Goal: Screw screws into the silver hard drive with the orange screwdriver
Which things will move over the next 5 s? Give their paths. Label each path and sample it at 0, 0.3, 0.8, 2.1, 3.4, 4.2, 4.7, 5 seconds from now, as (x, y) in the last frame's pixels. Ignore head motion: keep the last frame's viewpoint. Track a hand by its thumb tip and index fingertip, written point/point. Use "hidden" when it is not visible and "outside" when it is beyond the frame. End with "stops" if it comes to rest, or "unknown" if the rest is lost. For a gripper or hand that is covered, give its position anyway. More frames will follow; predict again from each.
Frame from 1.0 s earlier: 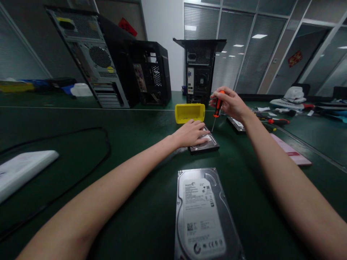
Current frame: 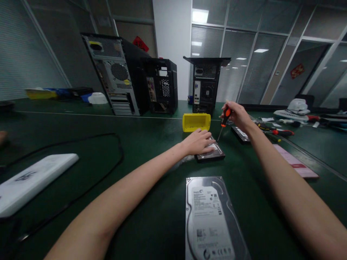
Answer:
left hand: (215, 150)/(217, 143) (215, 151)/(217, 143) (215, 150)/(217, 143) (210, 160)/(191, 130) (205, 160)/(193, 130) (204, 160)/(195, 135) stops
right hand: (228, 102)/(225, 110) (225, 104)/(221, 103) (221, 108)/(223, 109) (222, 108)/(222, 111) (217, 118)/(221, 112) (215, 119)/(220, 112) (218, 115)/(222, 109) (211, 114)/(214, 109)

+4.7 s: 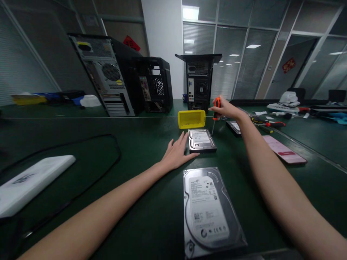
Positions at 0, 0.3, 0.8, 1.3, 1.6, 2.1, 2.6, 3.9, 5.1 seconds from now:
left hand: (199, 154)/(188, 132) (200, 154)/(188, 132) (200, 152)/(187, 130) (200, 152)/(189, 130) (202, 151)/(191, 129) (201, 151)/(195, 135) (201, 153)/(197, 137) (205, 151)/(197, 138) (203, 151)/(190, 134)
right hand: (210, 110)/(213, 104) (203, 109)/(206, 104) (215, 99)/(216, 103) (213, 101)/(214, 102) (209, 101)/(212, 104) (207, 99)/(206, 100) (210, 101)/(212, 101) (205, 104)/(208, 103) (210, 106)/(214, 103)

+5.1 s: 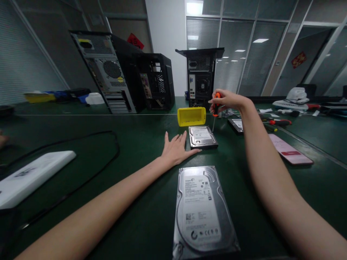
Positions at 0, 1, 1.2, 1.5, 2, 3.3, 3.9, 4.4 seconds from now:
left hand: (201, 149)/(188, 132) (201, 150)/(191, 136) (201, 150)/(192, 142) (200, 149)/(191, 143) (201, 151)/(190, 146) (201, 150)/(191, 142) (200, 150)/(191, 146) (201, 151)/(191, 147)
right hand: (209, 103)/(213, 99) (205, 99)/(207, 99) (208, 96)/(208, 99) (209, 98)/(212, 101) (213, 101)/(213, 103) (214, 96)/(214, 103) stops

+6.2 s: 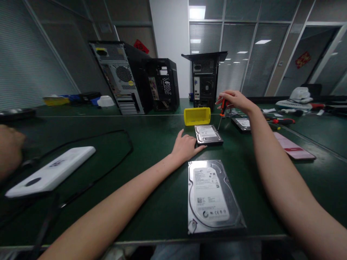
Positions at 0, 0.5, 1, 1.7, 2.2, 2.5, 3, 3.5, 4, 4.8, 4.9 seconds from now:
right hand: (220, 95)/(219, 100) (219, 95)/(222, 101) (222, 95)/(220, 101) (220, 98)/(220, 101) (212, 100)/(212, 103) (213, 99)/(212, 101) (217, 100)/(221, 101) (217, 101)/(217, 102) (216, 98)/(213, 96) (223, 95)/(224, 100) (225, 95)/(225, 100)

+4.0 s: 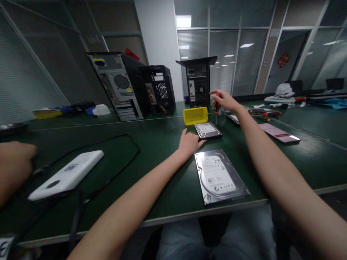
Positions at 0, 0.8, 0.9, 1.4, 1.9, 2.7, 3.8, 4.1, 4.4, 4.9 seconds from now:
left hand: (207, 140)/(197, 141) (207, 140)/(197, 141) (208, 140)/(197, 142) (208, 140)/(197, 142) (199, 148)/(194, 140) (190, 151)/(194, 150) (189, 151)/(192, 147) (199, 141)/(191, 126) (204, 143)/(193, 127) (203, 142)/(193, 129)
right hand: (212, 97)/(209, 95) (218, 93)/(218, 97) (219, 93)/(220, 98) (219, 96)/(224, 98) (211, 96)/(216, 100) (217, 101)/(221, 96) (213, 100)/(216, 94) (208, 101)/(211, 95) (209, 101)/(213, 95) (213, 101)/(219, 95)

